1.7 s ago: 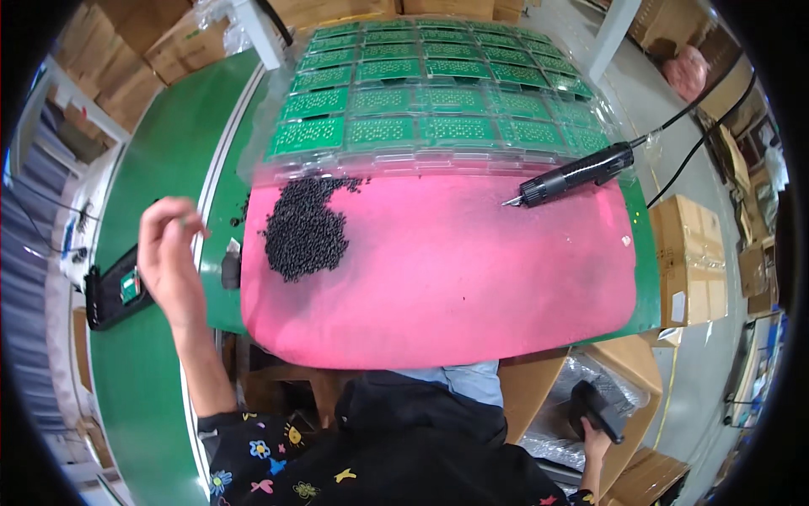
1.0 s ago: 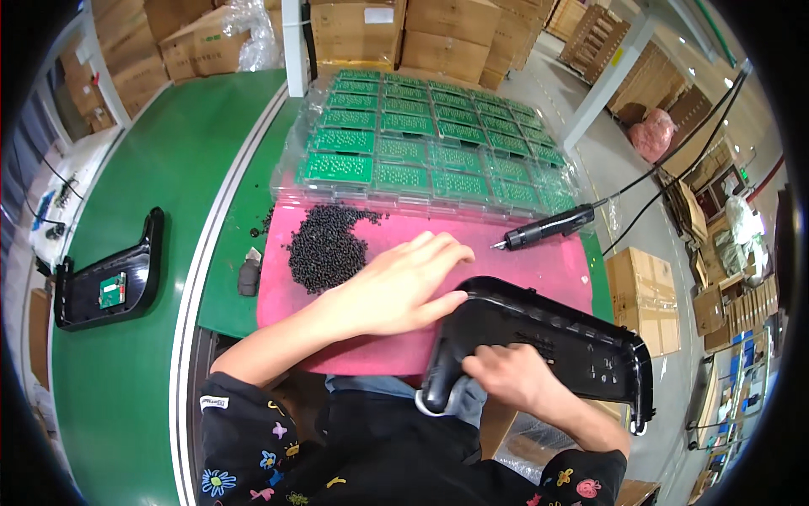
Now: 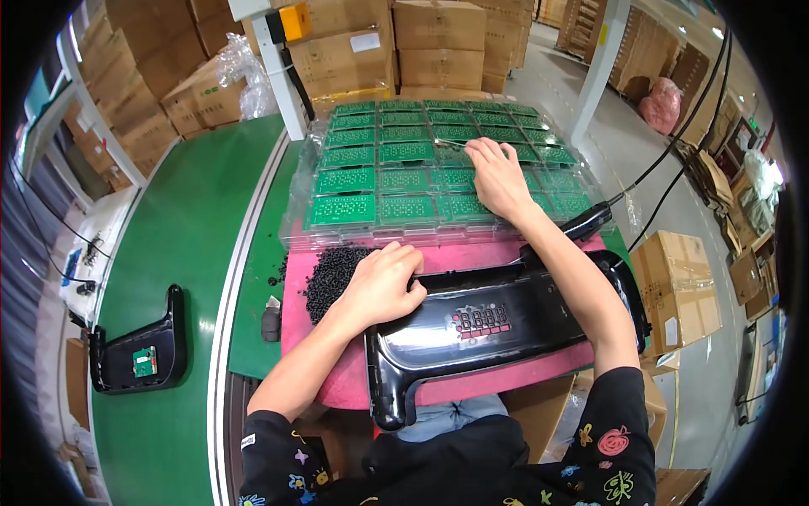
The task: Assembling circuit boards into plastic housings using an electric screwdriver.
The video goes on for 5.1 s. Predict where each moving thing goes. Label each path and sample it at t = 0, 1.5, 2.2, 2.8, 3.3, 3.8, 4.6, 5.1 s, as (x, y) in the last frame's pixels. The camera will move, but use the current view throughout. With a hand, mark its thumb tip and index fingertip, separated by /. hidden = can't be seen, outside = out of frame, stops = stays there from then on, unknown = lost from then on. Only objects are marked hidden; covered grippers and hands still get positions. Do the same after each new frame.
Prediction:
black plastic housing: (490, 321) (475, 314) stops
green circuit board: (460, 151) (479, 311) (475, 316) (470, 309) stops
black electric screwdriver: (575, 229) (575, 229) (575, 229) (575, 229) (561, 217) (536, 214) (539, 256) (531, 256)
left hand: (414, 285)/(410, 272) (445, 343)/(449, 294) (441, 348)/(444, 299) (433, 298)/(431, 268) (350, 264)/(351, 250) (390, 250)/(395, 239) (441, 297)/(440, 286) (439, 294)/(438, 287)
right hand: (483, 174)/(469, 150) (516, 334)/(516, 289) (512, 336)/(512, 293) (540, 301)/(551, 252) (574, 192)/(593, 172) (557, 178)/(536, 166) (592, 238)/(576, 210) (579, 252)/(565, 218)

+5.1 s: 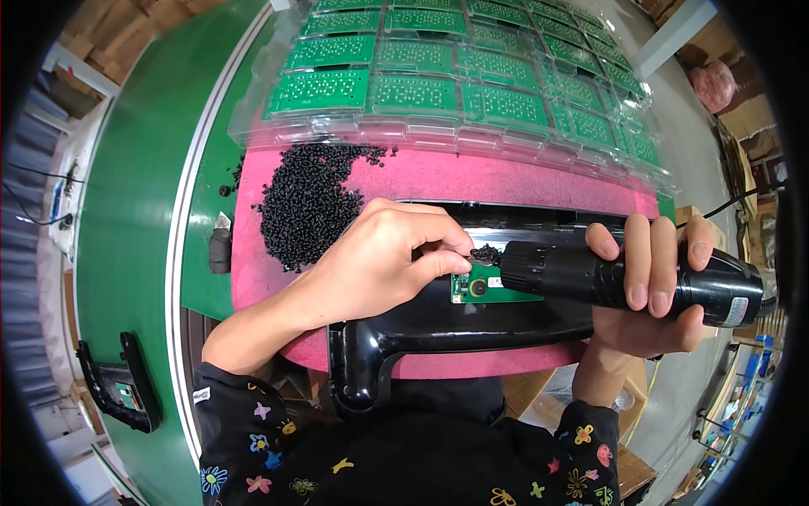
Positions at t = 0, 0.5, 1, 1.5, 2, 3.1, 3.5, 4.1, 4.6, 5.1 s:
black electric screwdriver: (626, 277) (630, 264) (660, 273) (661, 263) (653, 240) (614, 284) (615, 287) (601, 268) (576, 246) (568, 252)
bunch of small black screws: (483, 257) (487, 252) (528, 252) (556, 260) (548, 253) (488, 280) (486, 278) hidden hidden hidden
left hand: (462, 262)/(462, 248) (474, 259)/(477, 237) (441, 225)/(453, 216) (444, 265)/(462, 254) (435, 286)/(451, 278) (459, 294)/(463, 277) (457, 285)/(463, 267) (464, 251)/(441, 242) (460, 243)/(458, 226) (462, 248)/(453, 232)
right hand: (698, 338)/(703, 261) (691, 315)/(694, 236) (720, 321)/(717, 250) (691, 281)/(670, 218) (656, 243)/(630, 197) (702, 334)/(694, 268) (691, 355)/(687, 282) (646, 339)/(640, 242) (552, 290)/(558, 199) (571, 281)/(553, 199)

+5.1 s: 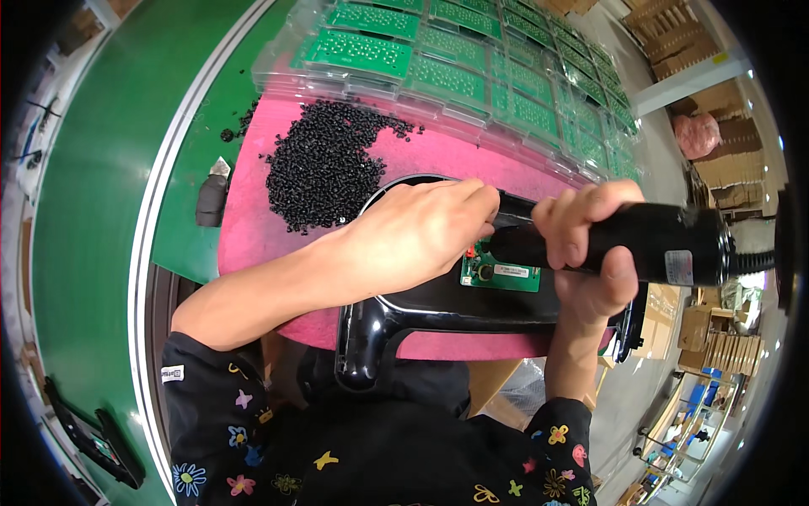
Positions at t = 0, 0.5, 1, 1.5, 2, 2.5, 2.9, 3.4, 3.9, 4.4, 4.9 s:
black electric screwdriver: (613, 243) (611, 257) (626, 275) (620, 286) (609, 303) (604, 306) (623, 294) (632, 308) (655, 302) (658, 302) (639, 275)
bunch of small black screws: hidden (501, 263) (517, 253) hidden hidden hidden hidden hidden hidden hidden hidden
left hand: (481, 232)/(477, 215) (474, 248)/(470, 229) (481, 269)/(482, 246) (477, 249)/(481, 234) (489, 243)/(469, 231) (479, 258)/(476, 238) (474, 277)/(476, 258) (479, 289)/(497, 258) (468, 276)/(489, 251) (471, 272)/(489, 251) (453, 194)/(472, 168)
right hand: (623, 263)/(599, 200) (666, 266)/(627, 224) (706, 287)/(683, 252) (694, 312)/(672, 256) (608, 350)/(605, 269) (582, 374)/(580, 278) (687, 328)/(666, 273) (701, 361)/(697, 289) (718, 354)/(714, 293) (704, 364)/(696, 281) (721, 260)/(707, 241)

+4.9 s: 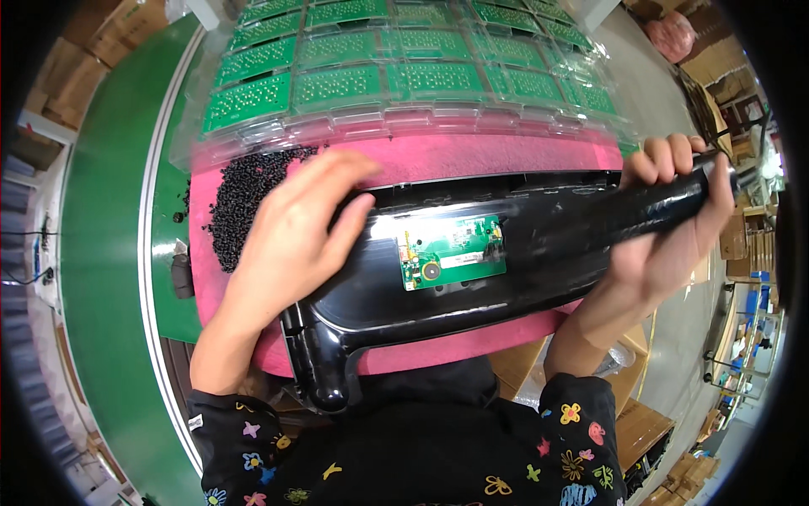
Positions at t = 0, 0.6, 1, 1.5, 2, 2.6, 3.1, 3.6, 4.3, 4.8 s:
black plastic housing: (461, 259) (481, 274) (111, 190) hidden hidden hidden (102, 389) stops
black plastic housing: hidden hidden (543, 428) (543, 428) (536, 415) (610, 401) (582, 317) (505, 287) (489, 263) (489, 263)
green circuit board: (453, 252) (458, 274) hidden hidden hidden hidden (108, 395) stops
green circuit board: hidden hidden hidden hidden hidden (526, 17) (526, 17) (526, 17) (526, 56) (512, 253)
black electric screwdriver: (626, 218) (580, 145) stops
bubble wrap sheet: hidden hidden (584, 416) (542, 396) (544, 366) (544, 366) hidden hidden hidden hidden
left hand: (363, 203)/(370, 170) (355, 229)/(348, 219) (92, 282)/(94, 271) (43, 222)/(39, 209) (45, 222)/(36, 215) (42, 281)/(36, 249) (419, 298)/(427, 228) (411, 226)/(388, 209) (390, 193)/(403, 115) (430, 270)/(465, 204)
right hand: (727, 167)/(699, 147) (664, 199)/(722, 204) (604, 332)/(627, 336) (535, 388)/(552, 399) (522, 420)/(526, 410) (638, 421)/(650, 409) (641, 299)/(643, 283) (551, 49)/(555, 49) (578, 81)/(554, 34) (590, 231)/(581, 217)

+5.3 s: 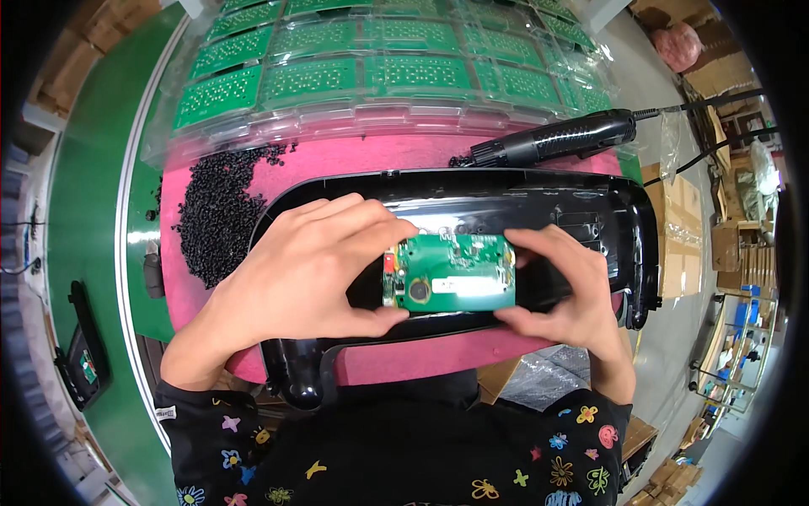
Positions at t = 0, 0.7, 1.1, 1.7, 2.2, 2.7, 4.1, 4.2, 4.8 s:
green circuit board: (450, 272) (441, 248) (438, 245) (422, 237) stops
black electric screwdriver: (552, 139) (552, 139) (552, 139) (552, 139) (564, 96) (588, 171) (552, 212) (547, 205) (579, 214)
bunch of small black screws: (460, 161) (460, 161) (460, 161) (460, 161) (450, 179) (437, 203) (381, 236) (379, 234) (415, 236)
right hand: (504, 314)/(513, 235) (494, 280)/(493, 213) (495, 279)/(493, 212) (626, 139)/(635, 107) (563, 63)/(565, 43) (677, 150)/(637, 89) (601, 203)/(578, 118) (592, 183)/(568, 111) (666, 193)/(614, 103)

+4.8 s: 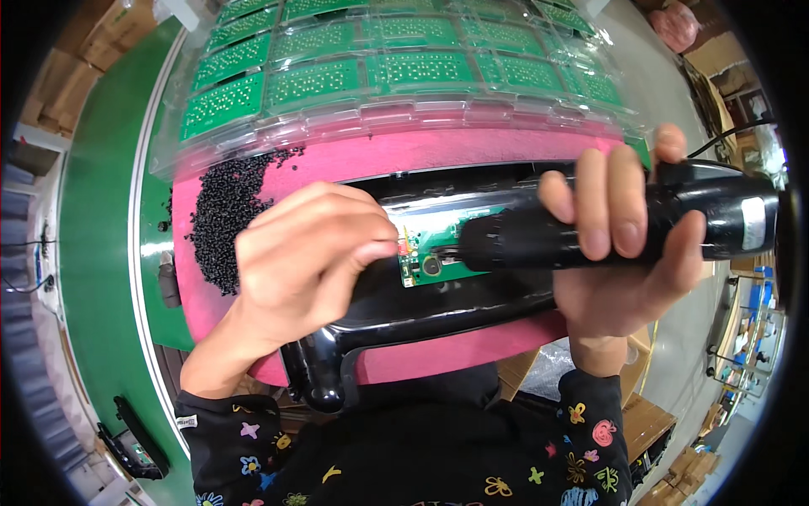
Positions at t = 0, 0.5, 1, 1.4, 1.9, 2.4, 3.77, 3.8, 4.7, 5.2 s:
black electric screwdriver: (613, 225) (636, 194) (631, 178) (630, 159) (622, 230) (604, 244) (559, 124) (560, 126) (609, 245) (589, 250)
bunch of small black screws: (447, 256) (498, 226) (487, 235) (478, 243) (465, 254) (441, 266) hidden hidden (421, 259) hidden
left hand: (392, 245)/(389, 233) (401, 272)/(396, 259) (409, 281)/(405, 266) (406, 278)/(399, 268) (411, 271)/(406, 254) (413, 279)/(407, 260) (373, 230)/(374, 208) (374, 231)/(374, 209) (409, 255)/(409, 242) (395, 235)/(401, 219)
right hand: (711, 225)/(662, 121) (676, 178)/(637, 119) (619, 160)/(597, 121) (550, 167)/(542, 120) (704, 246)/(681, 184) (688, 288)/(669, 185) (388, 207)/(427, 124) (386, 213)/(425, 128) (718, 322)/(692, 204) (493, 353)/(513, 220)

